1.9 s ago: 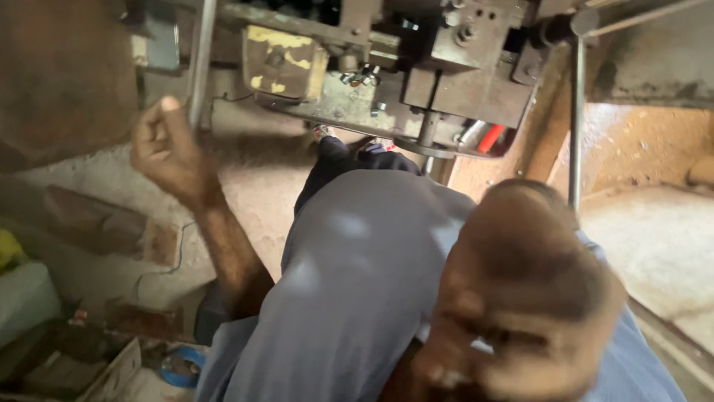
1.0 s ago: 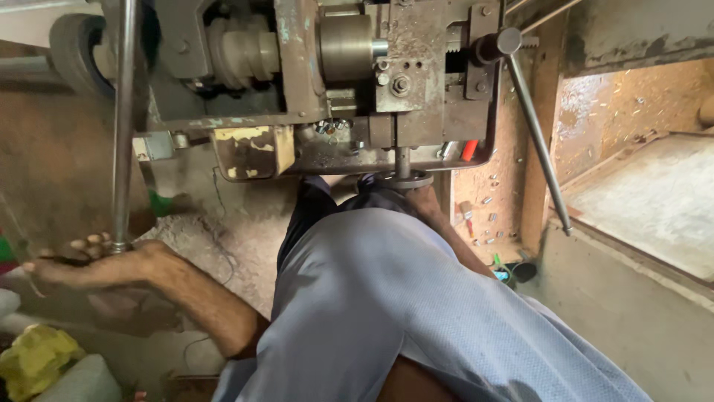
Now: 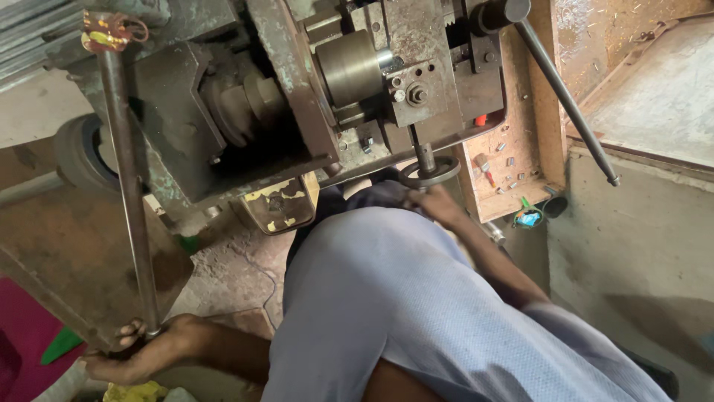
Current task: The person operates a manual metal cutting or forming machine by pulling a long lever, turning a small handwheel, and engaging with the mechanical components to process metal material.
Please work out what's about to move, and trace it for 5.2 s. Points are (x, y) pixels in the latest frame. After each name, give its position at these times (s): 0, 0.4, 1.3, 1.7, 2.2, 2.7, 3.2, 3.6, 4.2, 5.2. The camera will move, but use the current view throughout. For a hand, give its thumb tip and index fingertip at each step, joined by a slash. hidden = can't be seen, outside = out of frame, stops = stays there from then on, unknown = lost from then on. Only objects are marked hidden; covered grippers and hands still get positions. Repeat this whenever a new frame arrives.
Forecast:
long steel lever: (131, 190) (130, 154) (152, 67) (170, 12) outside outside outside outside outside outside
small metal handwheel: (430, 172) (433, 162) (444, 134) (448, 126) (448, 121) (444, 113) (444, 114) (439, 130) (442, 117) (442, 113)
left hand: (110, 376)/(100, 345) (69, 336)/(91, 316) (67, 258)/(59, 242) (102, 216)/(45, 207) (73, 177)/(30, 175) (66, 162)/(20, 157) (62, 178)/(18, 160) (125, 145)/(55, 148) (39, 174)/(45, 154) (41, 190)/(20, 152)
right hand: (409, 195)/(405, 193) (409, 185)/(406, 180) (476, 152)/(449, 163) (491, 147)/(459, 166) (492, 140)/(461, 169) (492, 131)/(452, 150) (431, 144)/(425, 146) (425, 157)/(424, 155) (444, 158)/(440, 153) (489, 138)/(457, 159)

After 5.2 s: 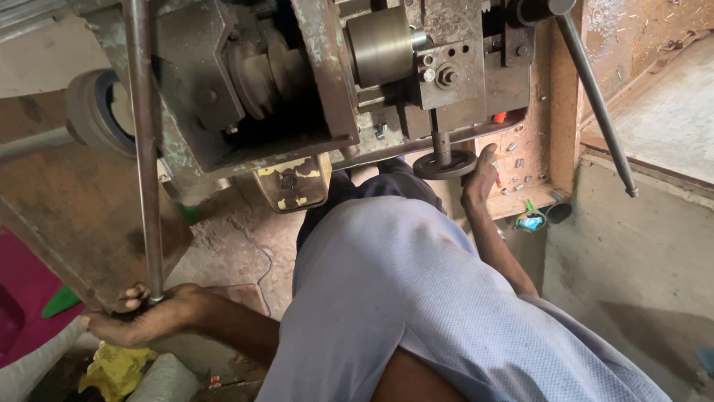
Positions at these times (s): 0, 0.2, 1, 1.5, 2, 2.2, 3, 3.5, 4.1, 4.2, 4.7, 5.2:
long steel lever: (145, 147) (146, 148) (159, 154) (147, 150) stops
left hand: (110, 338)/(81, 309) (128, 328)/(90, 310) (150, 295)/(111, 312) (138, 320)/(85, 319) (92, 333)/(91, 303) (99, 331)/(89, 301) (135, 321)/(90, 305) (176, 304)/(115, 314) (91, 328)/(84, 296) (92, 330)/(86, 297) (95, 331)/(80, 301) (121, 331)/(88, 306)
right hand: (498, 144)/(469, 169) (494, 150)/(466, 176) (430, 171)/(429, 168) (458, 178)/(450, 177) (484, 157)/(459, 170) (498, 151)/(464, 167) (423, 171)/(427, 166) (420, 180)/(415, 179) (452, 176)/(445, 175) (436, 174)/(432, 168) (495, 150)/(458, 162) (488, 150)/(461, 173)

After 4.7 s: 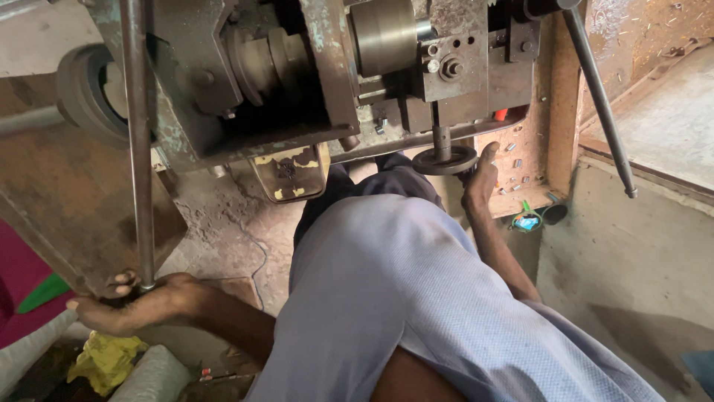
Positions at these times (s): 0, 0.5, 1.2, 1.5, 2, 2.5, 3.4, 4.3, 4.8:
left hand: (86, 320)/(71, 289) (113, 320)/(80, 295) (173, 285)/(101, 308) (152, 300)/(92, 302) (121, 301)/(79, 302) (135, 294)/(81, 302) (134, 304)/(82, 302) (105, 309)/(76, 294) (87, 313)/(96, 285)
right hand: (498, 146)/(460, 158) (491, 146)/(462, 169) (422, 176)/(418, 174) (437, 167)/(430, 163) (427, 179)/(423, 170) (497, 143)/(463, 161) (435, 182)/(434, 183) (424, 177)/(421, 169) (498, 144)/(462, 158)

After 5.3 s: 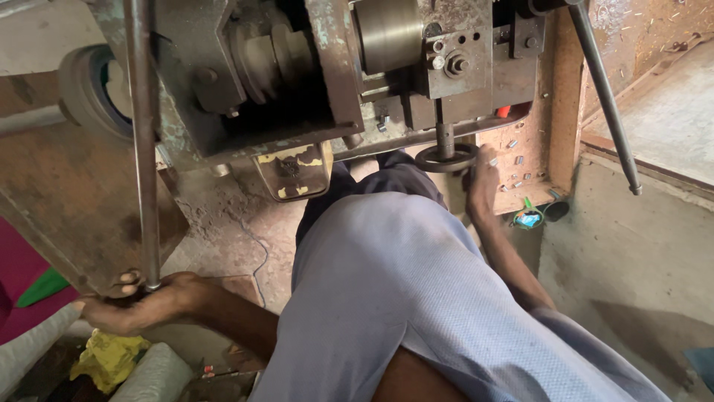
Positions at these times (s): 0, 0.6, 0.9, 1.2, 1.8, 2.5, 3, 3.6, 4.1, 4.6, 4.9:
left hand: (118, 311)/(93, 288) (155, 295)/(98, 306) (147, 289)/(94, 303) (106, 315)/(93, 284) (83, 315)/(79, 282) (95, 317)/(82, 286) (139, 293)/(94, 304) (88, 317)/(98, 289) (80, 315)/(100, 291) (99, 310)/(99, 286) (101, 316)/(98, 284)
right hand: (482, 149)/(462, 170) (431, 176)/(423, 175) (438, 165)/(432, 159) (457, 171)/(450, 175) (498, 143)/(460, 154) (426, 166)/(428, 168) (429, 176)/(422, 171) (459, 167)/(450, 161) (492, 146)/(460, 157) (503, 140)/(467, 163) (434, 166)/(431, 171)

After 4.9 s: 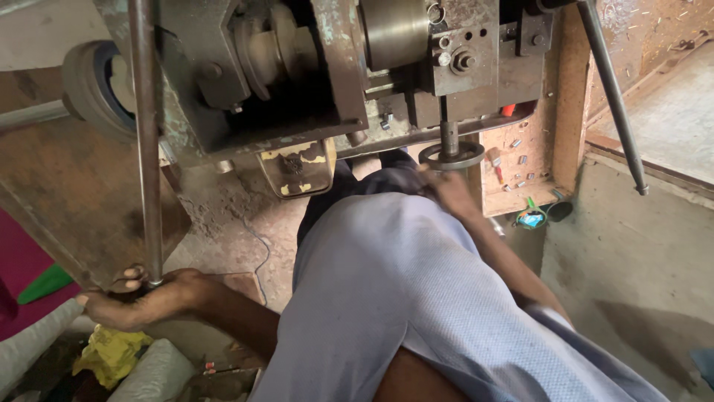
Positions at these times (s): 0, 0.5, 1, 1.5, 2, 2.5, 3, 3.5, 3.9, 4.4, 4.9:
left hand: (98, 313)/(95, 280) (114, 303)/(91, 285) (80, 311)/(99, 285) (79, 313)/(102, 289) (86, 312)/(86, 281) (90, 308)/(92, 282) (141, 276)/(106, 301) (79, 314)/(82, 283) (88, 304)/(90, 280) (82, 311)/(106, 287) (93, 314)/(101, 288)
right hand: (434, 163)/(431, 168) (431, 169)/(422, 165) (449, 172)/(442, 176) (481, 148)/(457, 160) (501, 138)/(469, 161) (434, 155)/(433, 155) (447, 158)/(443, 154) (450, 162)/(446, 153) (490, 146)/(460, 156) (501, 138)/(465, 160) (447, 158)/(441, 163)

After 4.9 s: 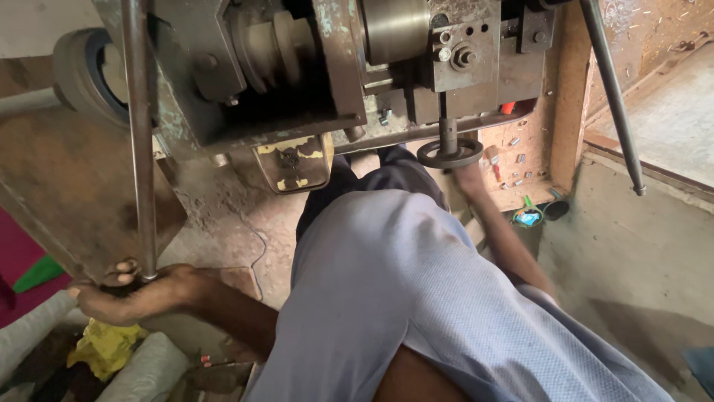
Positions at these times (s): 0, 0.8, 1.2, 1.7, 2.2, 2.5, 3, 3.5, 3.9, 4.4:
left hand: (93, 307)/(101, 280) (91, 305)/(103, 276) (83, 302)/(94, 276) (106, 301)/(78, 282) (116, 303)/(82, 286) (104, 309)/(77, 280) (95, 302)/(99, 273) (99, 295)/(89, 283) (120, 273)/(81, 292) (126, 272)/(83, 295)
right hand: (450, 155)/(445, 160) (450, 172)/(440, 176) (454, 161)/(439, 179) (505, 138)/(464, 149) (454, 159)/(445, 163) (458, 158)/(452, 153) (439, 156)/(429, 151) (432, 164)/(429, 165) (503, 139)/(466, 155) (501, 138)/(465, 155)

